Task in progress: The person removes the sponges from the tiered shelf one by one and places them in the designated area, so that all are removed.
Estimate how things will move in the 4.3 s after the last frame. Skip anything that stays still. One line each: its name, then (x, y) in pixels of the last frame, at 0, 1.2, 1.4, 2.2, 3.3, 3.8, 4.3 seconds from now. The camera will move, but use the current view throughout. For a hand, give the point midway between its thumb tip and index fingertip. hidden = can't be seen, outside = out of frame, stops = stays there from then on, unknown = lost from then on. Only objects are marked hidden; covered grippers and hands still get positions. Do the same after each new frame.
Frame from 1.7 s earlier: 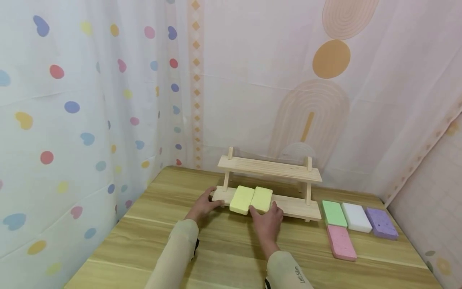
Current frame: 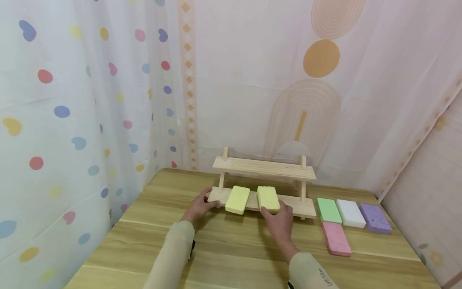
yellow rectangular sponge: (268, 198) (301, 207) (310, 208) (350, 220) (365, 235) (364, 239) (362, 241)
right hand: (258, 204) (293, 211) (303, 213) (342, 225) (355, 238) (353, 241) (355, 234)

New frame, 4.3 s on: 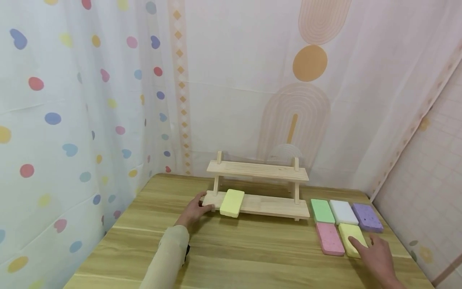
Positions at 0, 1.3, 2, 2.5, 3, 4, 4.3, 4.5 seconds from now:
right hand: (348, 233) (282, 202) (249, 201) (228, 205) (220, 206) (224, 206) (227, 205) (230, 205)

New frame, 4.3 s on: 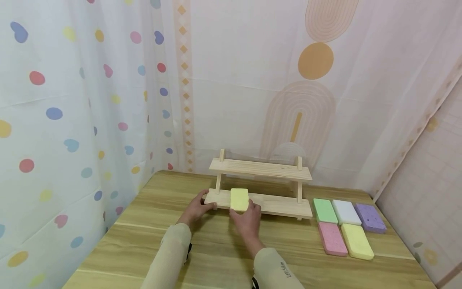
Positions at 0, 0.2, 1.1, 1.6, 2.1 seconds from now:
yellow rectangular sponge: (239, 200) (242, 199) (281, 201) (305, 203) hidden
right hand: (229, 204) (233, 204) (274, 204) (295, 205) unknown

